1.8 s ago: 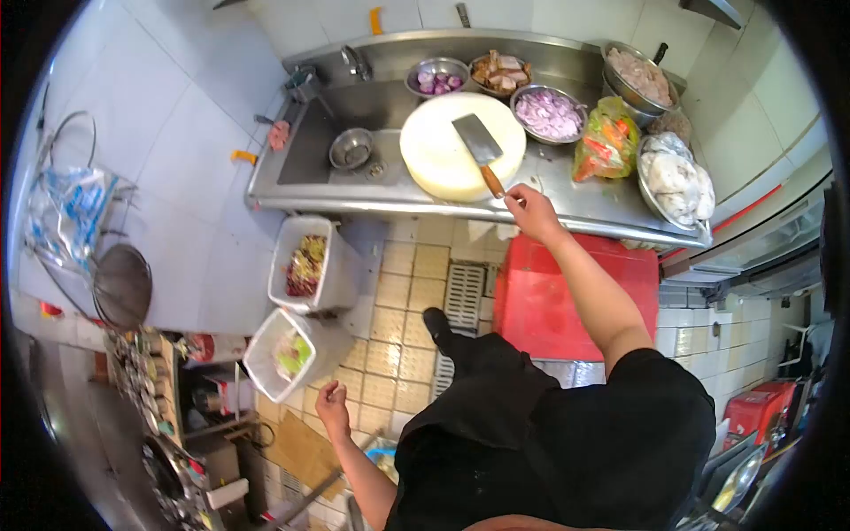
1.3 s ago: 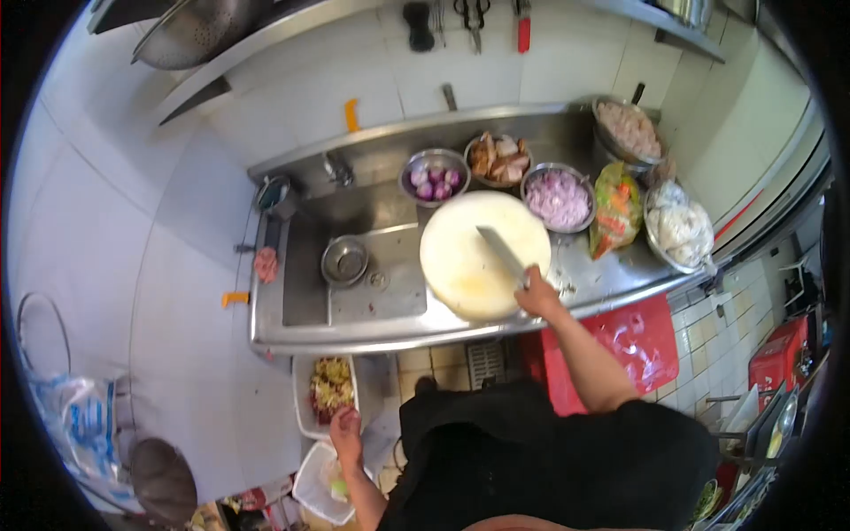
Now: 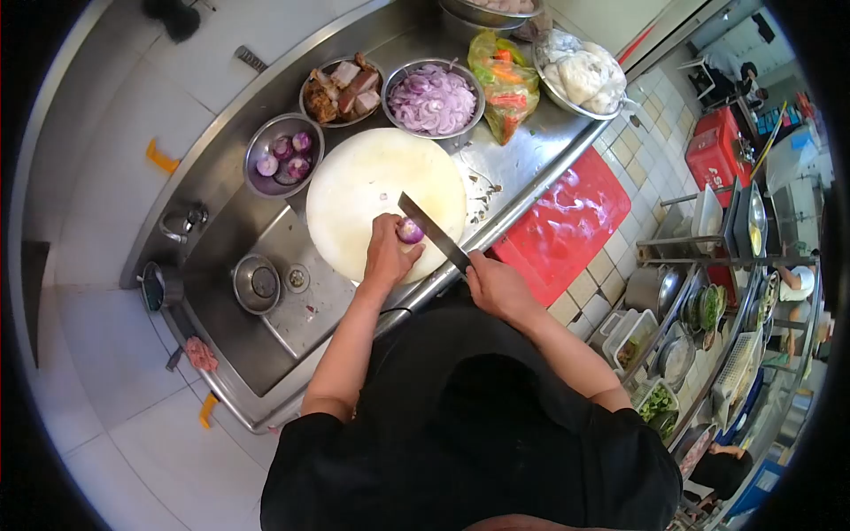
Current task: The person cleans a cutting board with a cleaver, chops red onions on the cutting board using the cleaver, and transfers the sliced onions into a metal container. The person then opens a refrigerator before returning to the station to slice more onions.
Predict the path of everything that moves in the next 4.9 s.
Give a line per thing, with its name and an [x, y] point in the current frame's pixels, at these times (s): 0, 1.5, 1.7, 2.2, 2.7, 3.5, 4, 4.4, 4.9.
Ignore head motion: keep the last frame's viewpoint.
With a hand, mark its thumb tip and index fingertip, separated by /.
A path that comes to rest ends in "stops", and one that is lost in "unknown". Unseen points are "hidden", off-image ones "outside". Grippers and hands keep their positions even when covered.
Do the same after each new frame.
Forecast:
cleaver with wooden handle: [436, 234] [420, 245] [424, 240] [411, 246] [406, 245] [410, 250] [419, 249] [411, 253] [412, 252]
peeled red onion: [409, 231] [394, 255] [402, 254] stops
left hand: [417, 241]/[403, 217] [396, 258]/[390, 235] [403, 255]/[394, 237] [400, 258]/[393, 237] [400, 258]/[395, 240] [398, 255]/[393, 237] [396, 251]/[388, 246] stops
right hand: [471, 268]/[474, 259] [451, 279]/[454, 270] [461, 275]/[463, 268] [454, 281]/[454, 270] [452, 283]/[451, 272] [448, 280]/[450, 270] [452, 279]/[457, 270] stops

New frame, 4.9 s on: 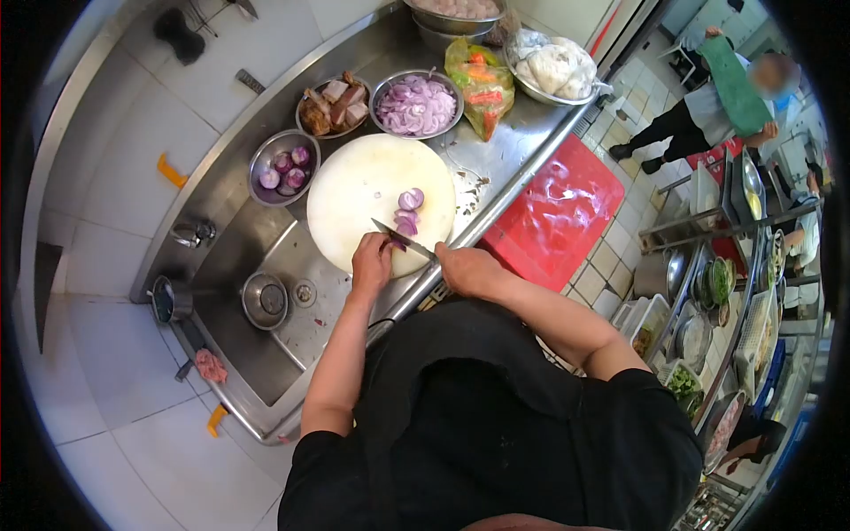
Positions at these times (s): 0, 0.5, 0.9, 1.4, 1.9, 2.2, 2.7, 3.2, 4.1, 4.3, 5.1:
cleaver with wooden handle: [406, 240] [407, 241] [414, 224] [445, 222] [410, 229] [403, 236] [403, 239] [398, 240] [397, 244] [402, 231] [394, 244]
peeled red onion: [396, 242] [397, 242] [395, 236] [405, 217] [405, 217] [405, 217] [405, 217] [405, 217] hidden hidden hidden
red onion half: [410, 199] [410, 199] [410, 199] [383, 190] [392, 239] [391, 244] [388, 243] [384, 245] [383, 249] [382, 252] [379, 244]
left hand: [389, 240]/[387, 234] [389, 241]/[388, 236] [393, 237]/[390, 229] [376, 184]/[371, 187] [383, 236]/[377, 225] [389, 248]/[383, 232] [390, 246]/[385, 228] [388, 250]/[383, 233] [389, 252]/[382, 236] [388, 249]/[383, 238] [383, 248]/[376, 240]
right hand: [450, 265]/[449, 254] [449, 264]/[450, 254] [450, 251]/[455, 244] [476, 251]/[479, 248] [444, 249]/[445, 242] [441, 263]/[438, 251] [444, 264]/[442, 254] [437, 263]/[438, 255] [436, 264]/[439, 258] [435, 252]/[440, 246] [439, 270]/[438, 261]

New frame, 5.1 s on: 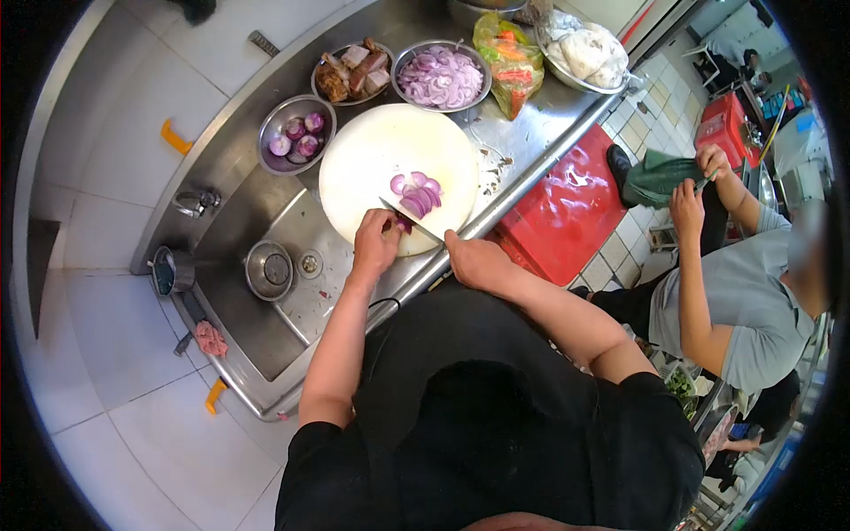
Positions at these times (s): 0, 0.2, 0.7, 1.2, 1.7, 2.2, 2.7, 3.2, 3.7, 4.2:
cleaver with wooden handle: [413, 222] [409, 219] [414, 224] [424, 212] [439, 211] [483, 207] [435, 216] [484, 102] [515, 138] [517, 160]
bunch of red onion slices: [417, 192] [417, 192] [417, 192] [417, 192] [414, 188] [426, 194] [406, 178] [437, 64] [451, 61] hidden
left hand: [399, 224]/[392, 216] [400, 223]/[393, 216] [395, 223]/[394, 218] [394, 228]/[391, 222] [404, 184]/[386, 166] [444, 199]/[416, 166] [416, 173]/[401, 158] [443, 55]/[439, 47] [461, 56]/[455, 38] [463, 64]/[465, 56]
right hand: [459, 253]/[458, 243] [453, 248]/[455, 239] [455, 251]/[458, 241] [463, 240]/[467, 231] [478, 238]/[479, 222] [514, 234]/[513, 226] [448, 228]/[454, 228] [497, 126]/[500, 128] [528, 167]/[528, 173] [529, 190]/[528, 194]

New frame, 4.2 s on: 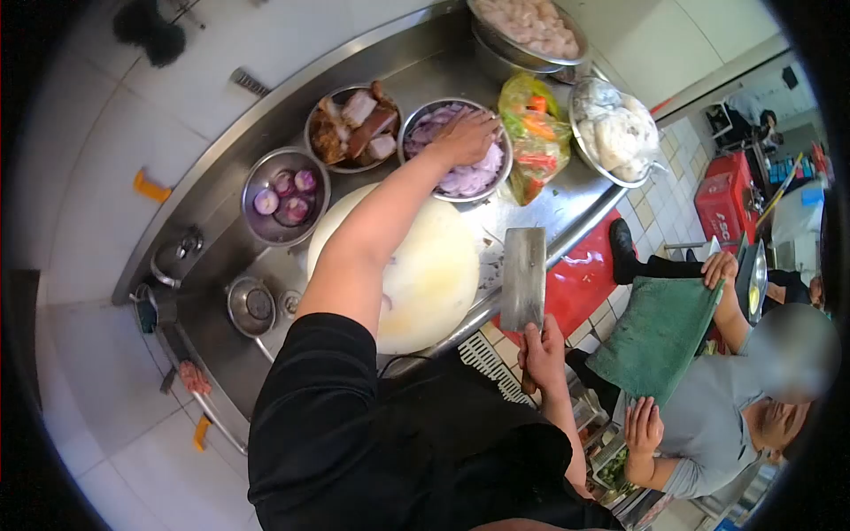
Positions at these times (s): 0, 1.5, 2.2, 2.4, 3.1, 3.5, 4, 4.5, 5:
cleaver with wooden handle: [523, 283] [467, 335] [471, 341] [474, 340] [425, 337] [414, 321] [423, 319] [419, 325] [416, 328]
peeled red onion: [266, 202] [266, 202] [372, 240] [401, 291] [408, 311] [406, 307] [394, 312] stops
left hand: [484, 142]/[488, 128] [383, 305]/[383, 297] [384, 249]/[378, 232] [414, 302]/[406, 280] [406, 322]/[401, 301] [404, 318]/[398, 300] stops
right hand: [527, 320]/[526, 322] [482, 364]/[480, 361] [489, 369]/[489, 370] [490, 370]/[492, 363] [457, 376]/[462, 366] [447, 361]/[450, 351] [451, 357]/[455, 346] [451, 364]/[454, 349] [449, 370]/[451, 356]

